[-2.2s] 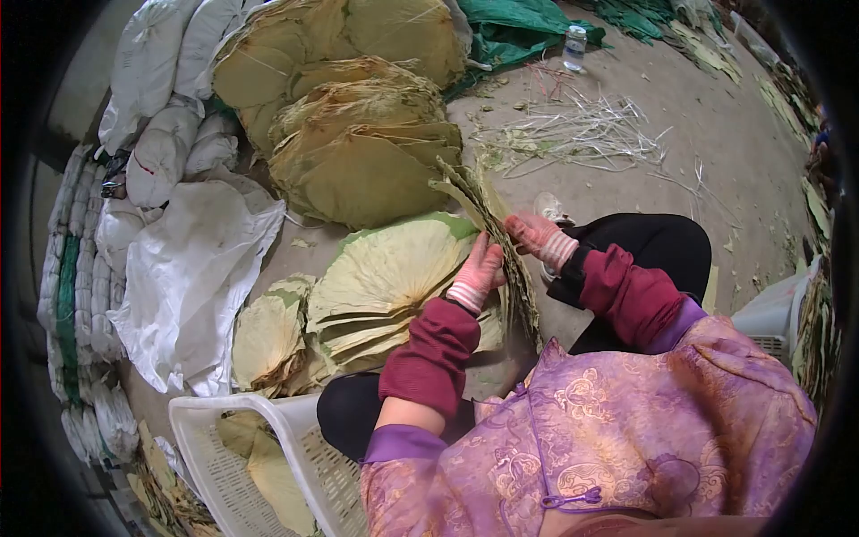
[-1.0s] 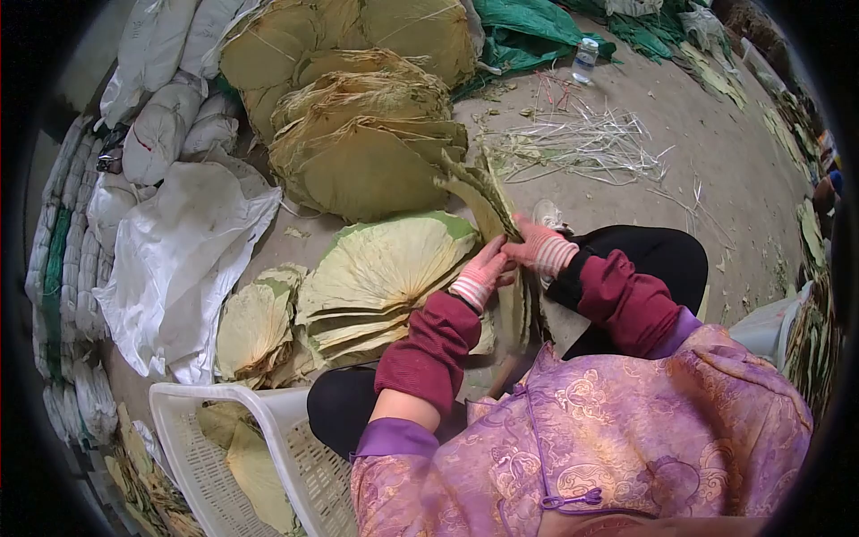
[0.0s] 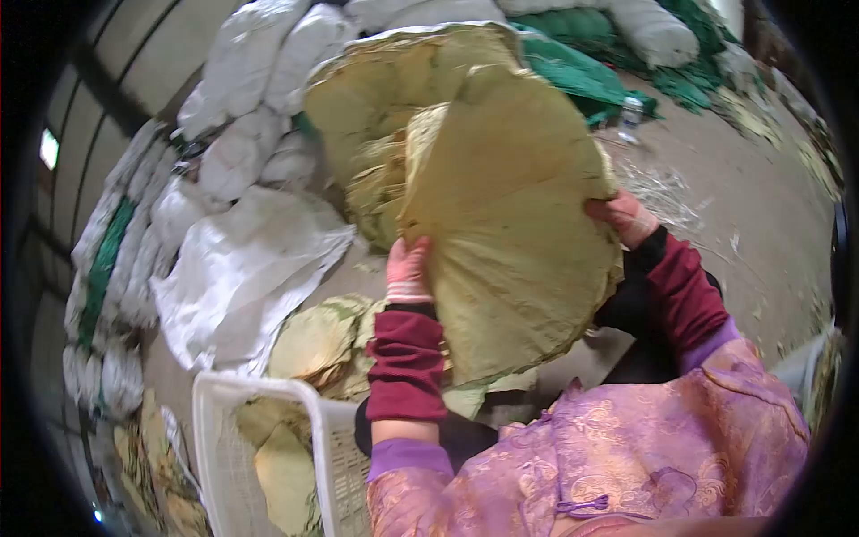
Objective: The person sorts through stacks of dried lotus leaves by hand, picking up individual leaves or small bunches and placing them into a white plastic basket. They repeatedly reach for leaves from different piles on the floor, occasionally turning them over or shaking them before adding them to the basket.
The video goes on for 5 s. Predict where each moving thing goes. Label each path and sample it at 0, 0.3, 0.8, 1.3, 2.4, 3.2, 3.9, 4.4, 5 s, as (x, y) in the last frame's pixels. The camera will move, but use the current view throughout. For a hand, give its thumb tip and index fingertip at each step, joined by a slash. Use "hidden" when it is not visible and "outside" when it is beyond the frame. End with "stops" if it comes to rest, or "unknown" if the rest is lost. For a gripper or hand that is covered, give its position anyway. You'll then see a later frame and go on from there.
bunch of dried lotus leaves: (510, 222) (486, 197) (534, 243) (530, 233) (458, 224) (293, 249) (182, 518) hidden hidden
single pale dried lotus leaf: hidden hidden hidden hidden hidden (478, 184) (422, 253) (458, 222) (587, 181)
left hand: (424, 237)/(421, 229) (434, 252)/(416, 231) (488, 288)/(477, 259) (490, 287)/(478, 254) (384, 263)/(384, 250) (263, 303)/(234, 301) outside outside (319, 474)/(287, 446)
right hand: (590, 209)/(577, 195) (546, 265)/(544, 240) (506, 271)/(499, 254) (490, 277)/(478, 264) (527, 157)/(515, 169) (536, 116)/(527, 116) (514, 152)/(505, 148) (524, 107)/(530, 102) (650, 154)/(657, 157)

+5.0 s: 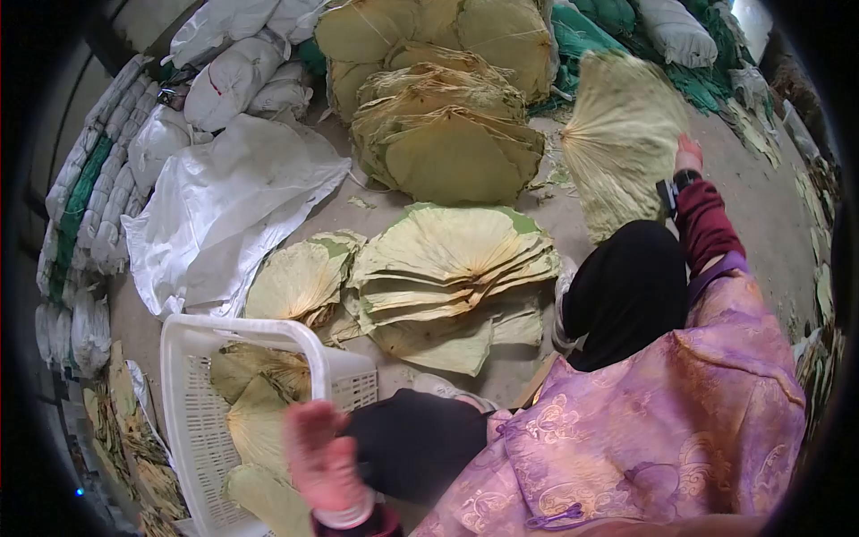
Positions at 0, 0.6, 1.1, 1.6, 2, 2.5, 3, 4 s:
single pale dried lotus leaf: (623, 141) (585, 182) stops
thick stack of green-edged lotus leaves: (454, 275) (454, 275) (454, 275) (454, 275) (454, 275) (435, 274) (411, 257) (425, 258)
large folded dried lotus leaf: (459, 161) (459, 161) (448, 163) (435, 176) (428, 195) (456, 226) (432, 225) (439, 218)
left hand: (347, 444)/(298, 407) (453, 318)/(432, 315) (416, 330)/(392, 353) (416, 341)/(412, 347) (424, 339)/(418, 343) (437, 305)/(432, 306) (385, 294)/(403, 302) (426, 311)/(414, 324)
right hand: (676, 133)/(679, 139) (571, 207)/(576, 212) (455, 123)/(454, 103) (454, 135)/(450, 128) (472, 227)/(466, 226) (475, 277)/(456, 250) (442, 271)/(430, 246) (459, 250)/(444, 227)

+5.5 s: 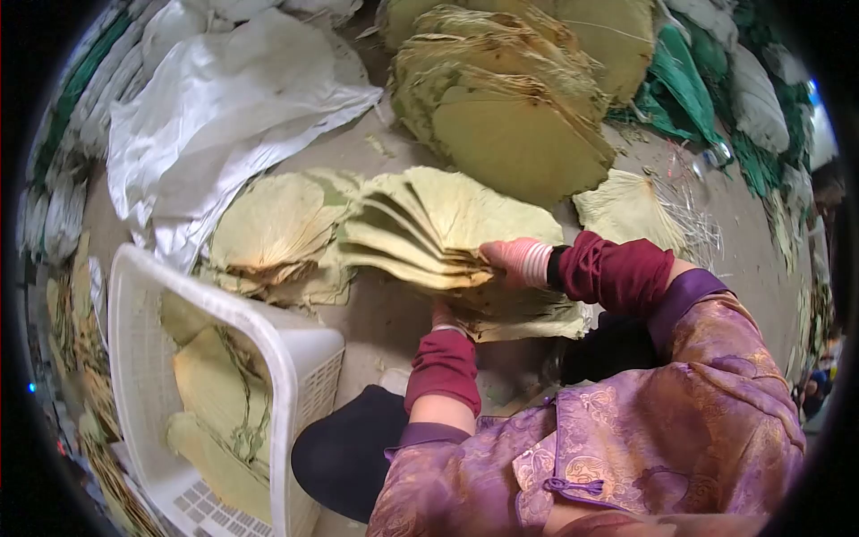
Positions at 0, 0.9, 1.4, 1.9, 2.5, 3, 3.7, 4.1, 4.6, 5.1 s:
thick stack of green-edged lotus leaves: (450, 242) (467, 226) (455, 198) (458, 250) (438, 257) (450, 231) (444, 240) (424, 243) (450, 244) (447, 234)
large folded dried lotus leaf: (486, 215) hidden hidden hidden hidden hidden (505, 243) (573, 114) (514, 158) (516, 134)
left hand: (433, 270)/(462, 261) (459, 235)/(453, 236) unknown
right hand: (501, 278)/(488, 257) (525, 216)/(514, 229) (524, 219)/(503, 214) (497, 226)/(478, 214) (465, 244)/(459, 233) (475, 212)/(462, 206) (491, 246)/(492, 227) (637, 64)/(649, 65) (493, 153)/(497, 145) (471, 199)/(462, 205)

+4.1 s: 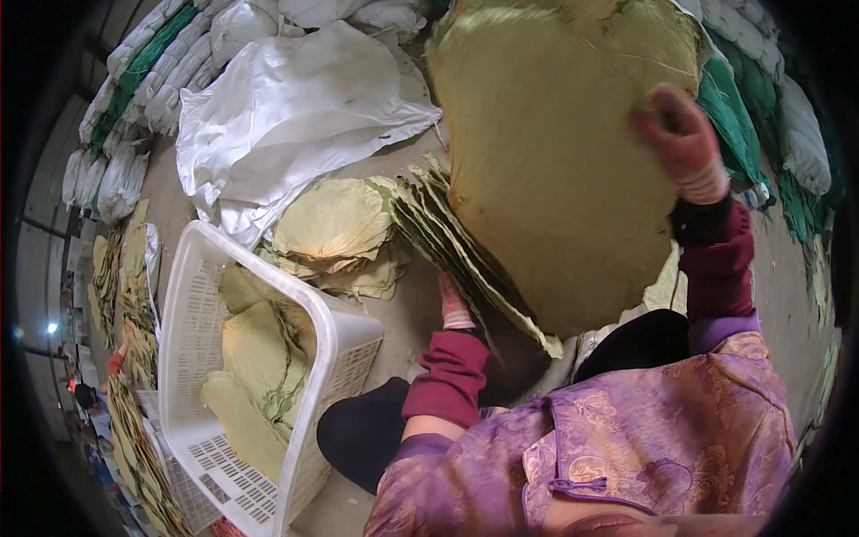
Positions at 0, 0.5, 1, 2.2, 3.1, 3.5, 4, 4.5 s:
thick stack of green-edged lotus leaves: (463, 255) (485, 257) (485, 247) (469, 243) (481, 226) (441, 249) (504, 218) (513, 212)
large folded dried lotus leaf: (564, 168) (536, 196) (553, 172) stops
sheaf of folded lotus leaves: hidden hidden hidden hidden hidden (438, 190) (651, 149) (497, 189)
left hand: (453, 269)/(465, 253) (439, 270)/(468, 254) (461, 261)/(486, 251) (500, 270)/(487, 264) (454, 296)/(448, 298) (458, 303)/(449, 290) (497, 245)/(490, 243) (371, 258)/(365, 253)
right hand: (633, 119)/(645, 118) (526, 185)/(531, 178) (511, 221)/(504, 225) (479, 252)/(506, 234) (512, 199)/(534, 197) (543, 139)/(561, 154) unknown

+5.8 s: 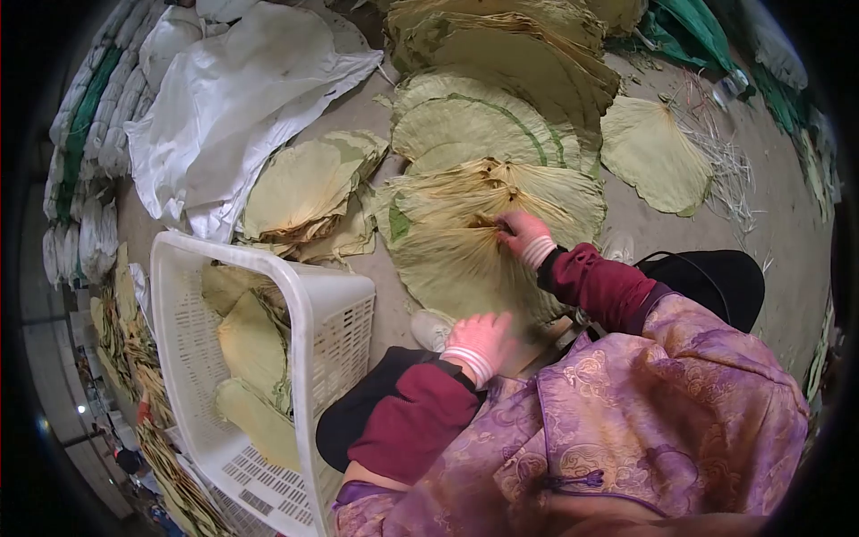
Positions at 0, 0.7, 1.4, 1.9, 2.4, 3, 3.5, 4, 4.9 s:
sheaf of folded lotus leaves: (486, 239) (486, 239) (486, 239) (486, 239) (461, 231) (476, 225) (470, 224) (464, 237) (463, 236)
bunch of dried lotus leaves: hidden (414, 330) (445, 318) (456, 327) (449, 327) (452, 318) (453, 327) (448, 325) hidden
left hand: (510, 343)/(505, 316) (482, 311)/(474, 270) (487, 320)/(494, 304) (489, 330)/(491, 315) (477, 322)/(478, 315) (479, 316)/(481, 302) (487, 333)/(488, 329) (491, 331)/(490, 325) unknown
right hand: (500, 233)/(499, 222) (479, 295)/(468, 279) (495, 244)/(492, 234) (490, 210)/(489, 188) (479, 204)/(476, 196) (509, 193)/(490, 161) (499, 172)/(494, 166) (488, 194)/(483, 190) (503, 200)/(496, 194)

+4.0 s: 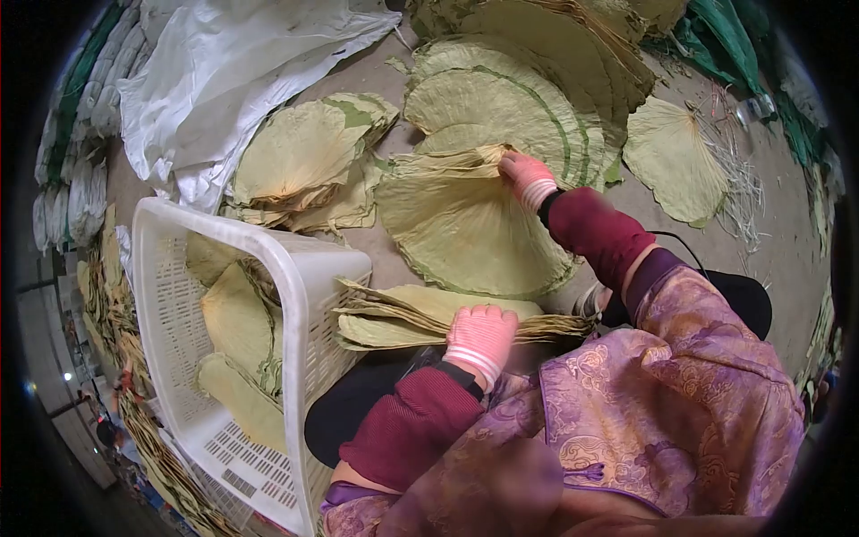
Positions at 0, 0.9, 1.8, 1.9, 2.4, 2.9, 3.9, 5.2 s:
sheaf of folded lotus leaves: (476, 222) (479, 222) (491, 216) (491, 216) (491, 216) (491, 216) (491, 216) (458, 231)
bunch of dried lotus leaves: (456, 320) hidden (439, 140) (489, 195) (513, 260) (471, 322) (467, 310) (461, 317)
right hand: (506, 178)/(501, 172) (522, 186)/(515, 180) (503, 318)/(483, 309) (497, 350)/(474, 347) (495, 302)/(500, 287) (516, 198)/(522, 187) (505, 272)/(491, 254) (479, 174)/(474, 166)

